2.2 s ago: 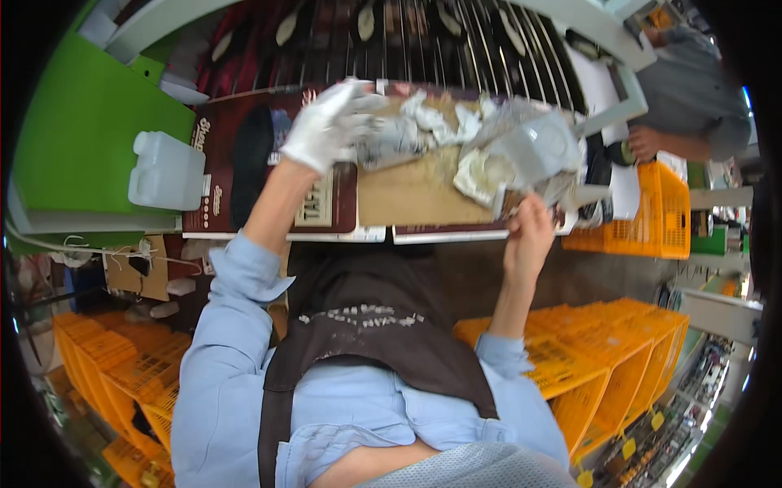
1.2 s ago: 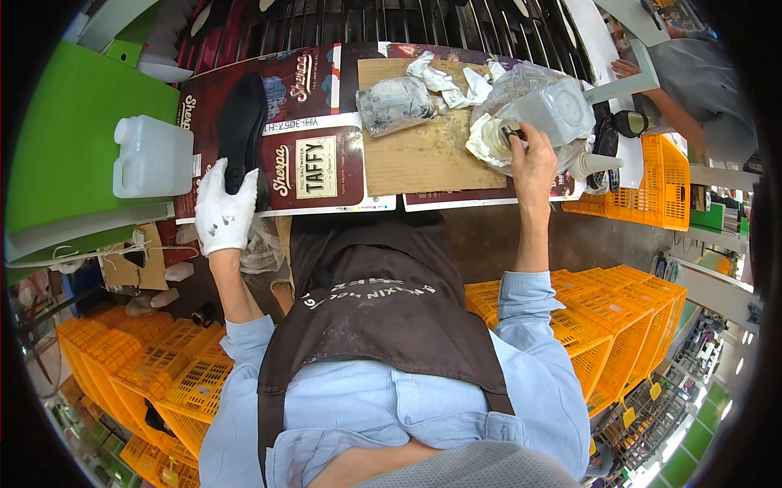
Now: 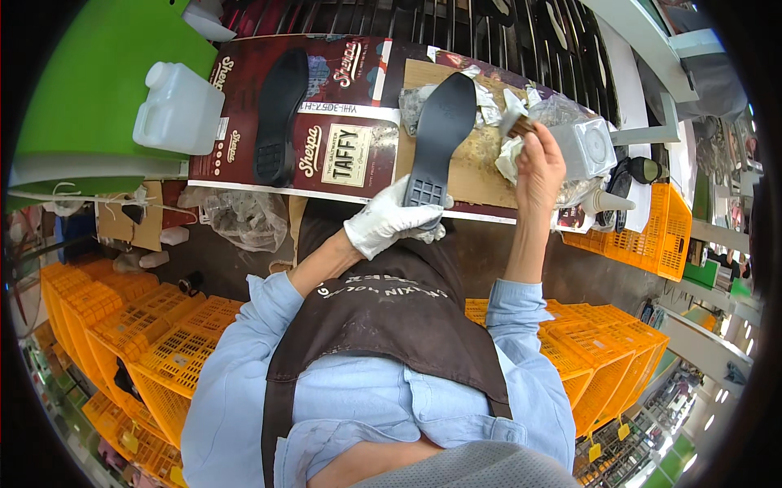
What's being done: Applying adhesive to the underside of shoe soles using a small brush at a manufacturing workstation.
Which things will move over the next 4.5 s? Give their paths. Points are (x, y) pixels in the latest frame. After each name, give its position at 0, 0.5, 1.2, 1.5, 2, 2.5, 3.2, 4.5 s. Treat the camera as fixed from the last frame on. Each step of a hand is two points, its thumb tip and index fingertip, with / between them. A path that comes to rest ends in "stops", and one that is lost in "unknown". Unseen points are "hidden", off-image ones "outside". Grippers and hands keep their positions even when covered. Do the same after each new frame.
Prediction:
small glue brush: (518, 124) (436, 145) (461, 107) (467, 95) (476, 68) (438, 77) (407, 117) (433, 171)
black rubber shoe sole: (436, 144) (436, 145) (433, 144) (425, 146) (415, 149) (414, 148) (406, 157) (404, 140)
left hand: (438, 213)/(443, 192) (437, 217)/(442, 190) (428, 219)/(436, 190) (417, 217)/(426, 187) (399, 214)/(413, 181) (396, 211)/(413, 178) (393, 204)/(410, 174) (404, 195)/(412, 163)
right hand: (526, 136)/(532, 124) (452, 145)/(450, 131) (483, 97)/(482, 88) (481, 88)/(481, 78) (475, 67)/(476, 58) (444, 69)/(442, 57) (412, 105)/(405, 94) (448, 162)/(438, 144)

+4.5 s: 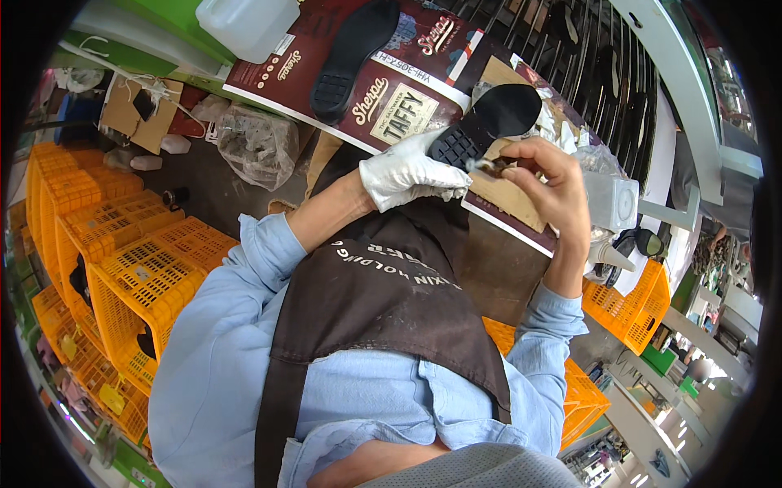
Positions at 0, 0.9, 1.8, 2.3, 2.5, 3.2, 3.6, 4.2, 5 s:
small glue brush: (491, 166) (479, 180) (480, 162) (523, 127) (507, 134) (526, 118) (564, 112) (539, 89) (482, 99)
black rubber shoe sole: (481, 127) (493, 133) (500, 131) (500, 133) (502, 134) (497, 133) (483, 137) (473, 134) (473, 133)
left hand: (464, 177)/(475, 150) (437, 112)/(494, 137) (444, 110)/(501, 143) (446, 114)/(501, 149) (454, 131)/(499, 154) (454, 141)/(480, 146) (425, 139)/(455, 140) (398, 139)/(440, 148) (408, 135)/(444, 133)
right hand: (507, 164)/(507, 143) (492, 196)/(498, 181) (484, 182)/(491, 165) (538, 122)/(545, 115) (531, 130)/(533, 120) (540, 115)/(542, 108) (561, 106)/(565, 102) (550, 86)/(554, 80) (496, 90)/(494, 79)

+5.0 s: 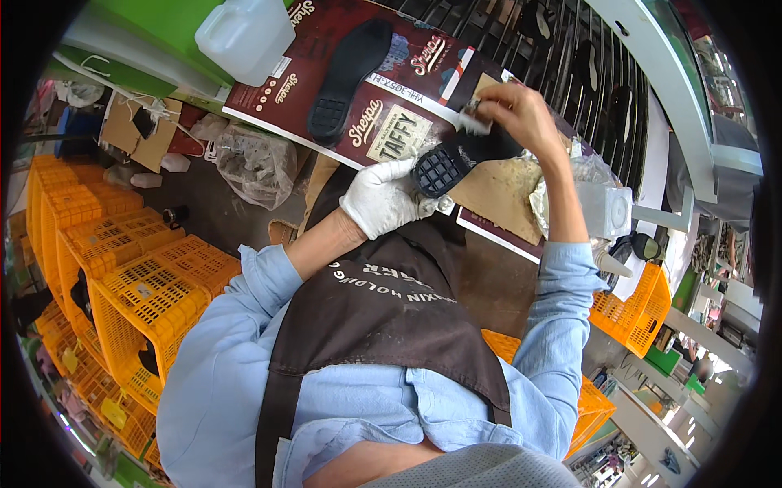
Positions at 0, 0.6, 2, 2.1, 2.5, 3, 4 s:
small glue brush: (474, 117) (482, 118) (495, 157) (494, 160) (509, 136) (481, 156) (555, 219)
black rubber shoe sole: (466, 152) (464, 151) (474, 145) (474, 145) (476, 149) (480, 148) (654, 41)
left hand: (403, 157)/(438, 153) (405, 152)/(442, 155) (415, 163)/(446, 141) (415, 164)/(447, 141) (425, 171)/(453, 144) (433, 172)/(456, 144) (617, 49)/(613, 23)
right hand: (487, 108)/(485, 97) (496, 110)/(493, 97) (517, 156)/(521, 142) (514, 158)/(519, 143) (517, 149)/(523, 131) (492, 174)/(498, 152) (566, 228)/(575, 219)

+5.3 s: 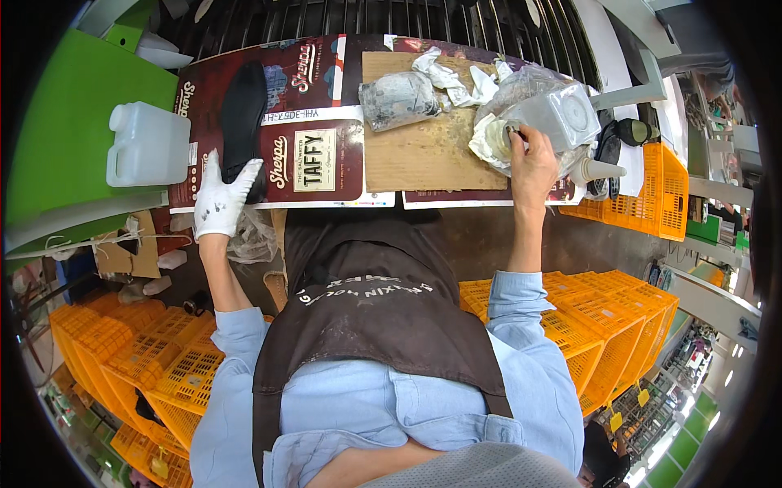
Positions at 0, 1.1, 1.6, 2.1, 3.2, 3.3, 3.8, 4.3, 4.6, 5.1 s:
small glue brush: (513, 134) (526, 140) (518, 139) (479, 108) (428, 108) (468, 84) (430, 83) (426, 57) (405, 60) (374, 92)
black rubber shoe sole: (242, 124) (231, 125) (300, 103) (400, 134) (398, 138) (397, 141) (386, 146) (378, 150) stops
left hand: (257, 165)/(214, 151) (192, 159)/(209, 146) (295, 169)/(302, 146) (404, 207)/(408, 177) (401, 215)/(407, 182) (399, 215)/(405, 182) (381, 218)/(389, 180) (368, 220)/(378, 176) (367, 219)/(378, 177) (365, 211)/(379, 178)
right hand: (516, 135)/(523, 128) (530, 147)/(539, 136) (522, 146)/(530, 135) (492, 118)/(496, 102) (447, 97)/(448, 84) (458, 83)/(461, 72) (449, 68)/(449, 59) (436, 52)/(434, 44) (416, 55)/(409, 47) (386, 75)/(378, 66)

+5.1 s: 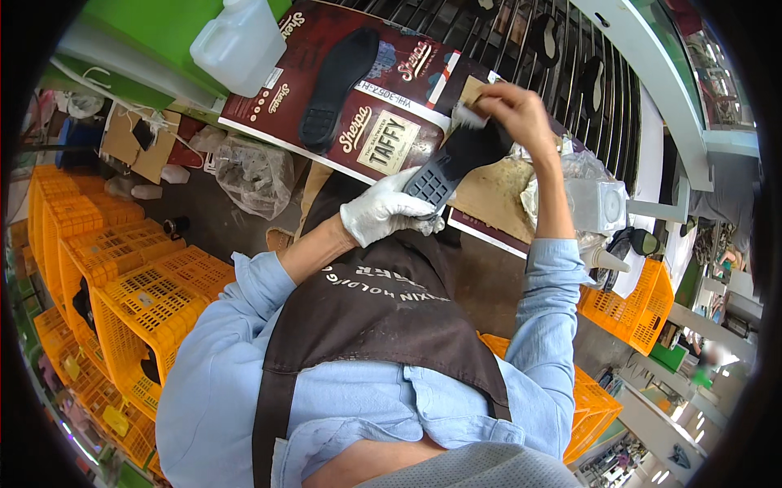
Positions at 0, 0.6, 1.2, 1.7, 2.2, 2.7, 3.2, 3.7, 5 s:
small glue brush: (470, 113) (442, 149) (467, 112) (477, 144) (470, 167) (464, 193) (445, 201) (465, 194) (545, 132)
black rubber shoe sole: (457, 162) (446, 170) (452, 155) (465, 148) (472, 148) (479, 148) (482, 147) (483, 146) (472, 155)
left hand: (431, 207)/(447, 186) (435, 208)/(447, 181) (440, 210)/(453, 182) (427, 156)/(458, 159) (412, 136)/(470, 157) (426, 138)/(481, 157) (430, 132)/(488, 159) (430, 133)/(484, 167) (425, 168)/(452, 170)
right hand: (489, 105)/(485, 94) (461, 137)/(454, 124) (485, 118)/(485, 101) (492, 162)/(493, 147) (485, 187)/(485, 172) (474, 212)/(475, 198) (462, 211)/(462, 195) (471, 215)/(476, 199) (546, 126)/(552, 120)

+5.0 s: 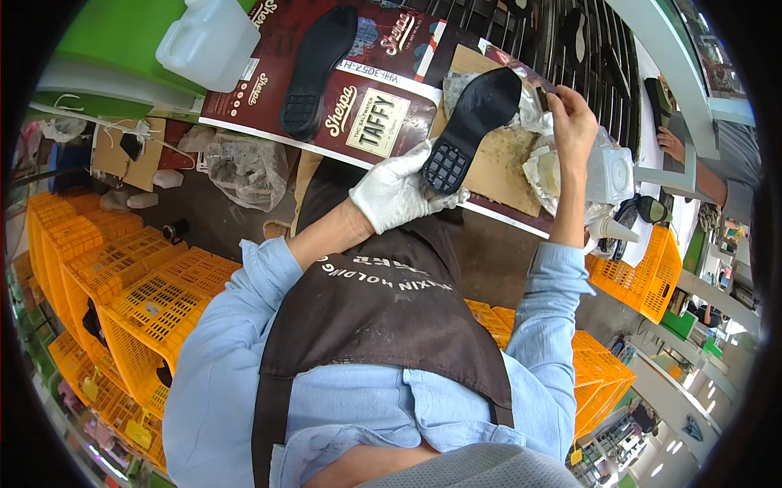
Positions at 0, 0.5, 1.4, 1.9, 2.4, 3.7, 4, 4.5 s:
small glue brush: (544, 99) (506, 94) (498, 75) (459, 93) (461, 79) (498, 116) (497, 120) (529, 83)
black rubber shoe sole: (468, 128) (450, 136) (432, 128) (442, 130) (443, 125) (456, 129) stops
left hand: (419, 146)/(448, 145) (389, 153)/(421, 147) (360, 147)/(394, 137) (379, 139)/(413, 129) (376, 135)/(414, 129) (399, 157)/(431, 130) (406, 169)/(435, 136) (392, 166)/(423, 132)
right hand: (545, 93)/(550, 86) (529, 85)/(531, 77) (505, 70)/(506, 53) (480, 78)/(473, 59) (469, 74)/(461, 54) (511, 111)/(518, 88) (518, 116)/(527, 93) (537, 83)/(547, 64)

